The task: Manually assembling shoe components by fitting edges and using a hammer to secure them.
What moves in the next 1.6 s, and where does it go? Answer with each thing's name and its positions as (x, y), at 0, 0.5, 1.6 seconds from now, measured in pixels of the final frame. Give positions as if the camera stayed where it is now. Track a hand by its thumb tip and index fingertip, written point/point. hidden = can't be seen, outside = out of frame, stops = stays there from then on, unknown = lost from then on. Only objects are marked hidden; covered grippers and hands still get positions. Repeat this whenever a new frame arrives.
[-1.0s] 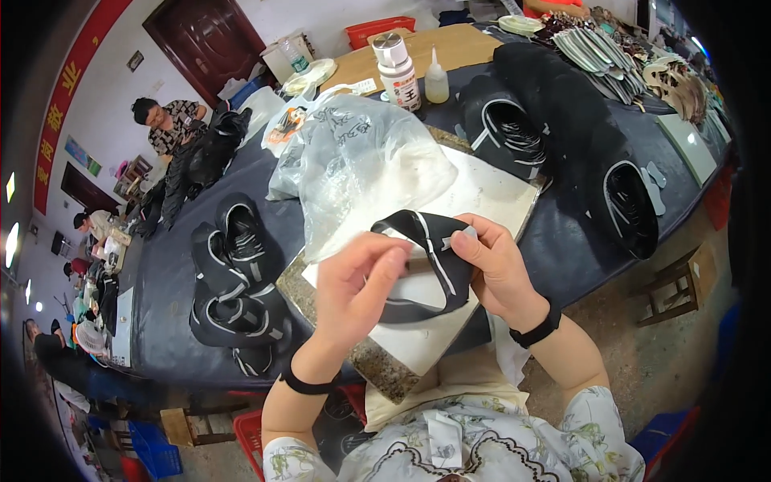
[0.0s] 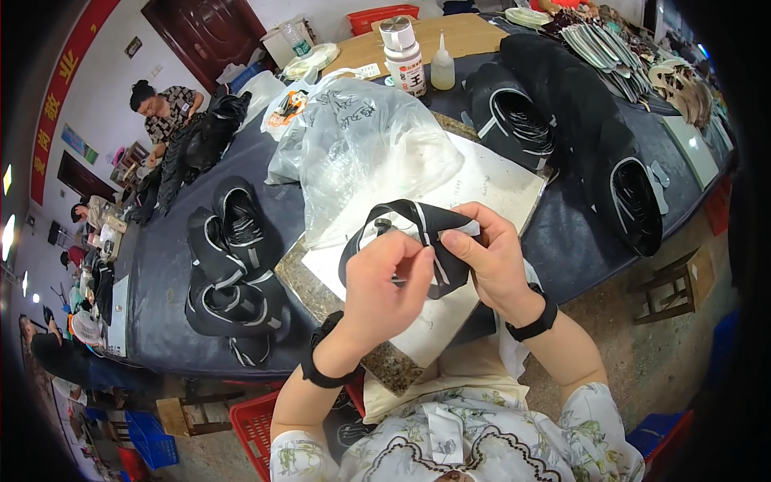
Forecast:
black shoe upper with gray trim: (410, 249) (409, 267) (445, 291)
left hand: (426, 253)/(422, 264) (413, 214)/(407, 214) (457, 227)/(450, 231)
right hand: (446, 236)/(442, 218) (434, 237)/(443, 184) (494, 194)/(479, 223)

